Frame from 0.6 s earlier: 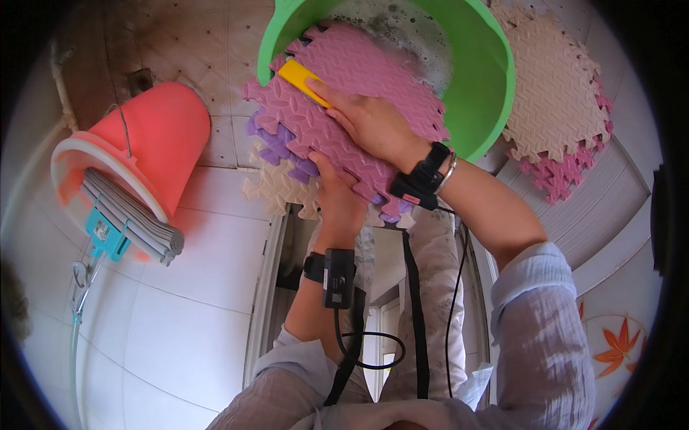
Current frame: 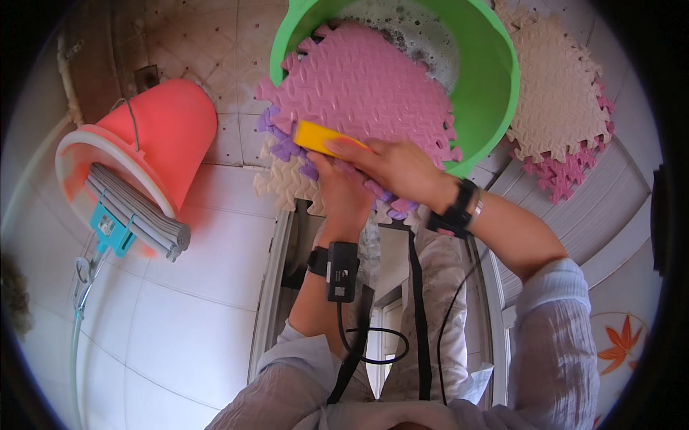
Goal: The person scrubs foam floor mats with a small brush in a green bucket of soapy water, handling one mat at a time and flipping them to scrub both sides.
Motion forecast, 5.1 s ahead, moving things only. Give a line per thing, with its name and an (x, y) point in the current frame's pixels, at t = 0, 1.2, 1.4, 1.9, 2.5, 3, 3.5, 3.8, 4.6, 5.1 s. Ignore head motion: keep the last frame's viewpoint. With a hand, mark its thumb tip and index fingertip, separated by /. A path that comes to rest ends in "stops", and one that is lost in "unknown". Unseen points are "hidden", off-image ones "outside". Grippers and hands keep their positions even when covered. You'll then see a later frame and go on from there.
yellow scrub brush: (326, 140) (337, 59) (336, 137) (308, 110) (291, 78) (344, 88) (376, 145) (415, 103) (452, 122) (450, 97)
left hand: (309, 151)/(346, 131) (323, 141)/(355, 135) (317, 143)/(345, 133) (321, 138)/(361, 124) (322, 137)/(360, 121) (324, 136)/(349, 126) (341, 141)/(335, 135) (361, 142)/(351, 132) (387, 150)/(372, 131) (386, 150)/(382, 142)
right hand: (356, 169)/(328, 142) (351, 99)/(340, 67) (359, 165)/(339, 135) (339, 143)/(316, 112) (324, 127)/(305, 93) (370, 130)/(360, 94) (392, 179)/(380, 147) (421, 137)/(417, 108) (444, 147)/(446, 126) (436, 114)/(439, 114)

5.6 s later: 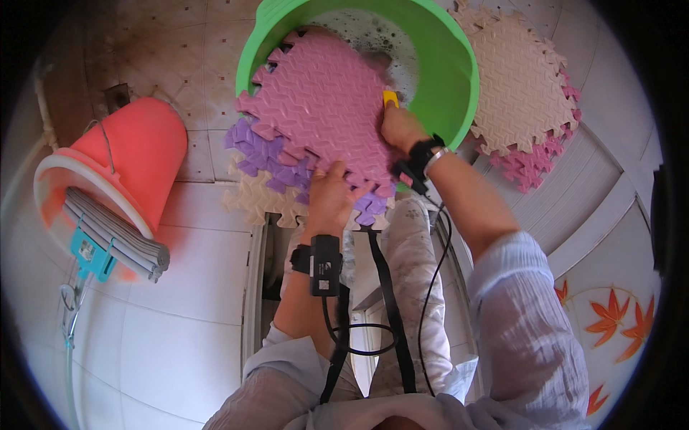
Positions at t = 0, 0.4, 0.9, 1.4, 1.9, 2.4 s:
yellow scrub brush: (391, 105) (380, 121) (375, 127) (376, 83) (364, 95) (403, 68)
left hand: (343, 158)/(337, 151) (339, 163)/(328, 155) (335, 161)/(327, 157) (327, 153)/(330, 154) (308, 147)/(330, 144) (331, 179)/(299, 158)
right hand: (386, 120)/(390, 108) (384, 139)/(379, 120) (384, 157)/(377, 134) (382, 105)/(378, 85) (371, 120)/(363, 94) (427, 169)/(426, 135)

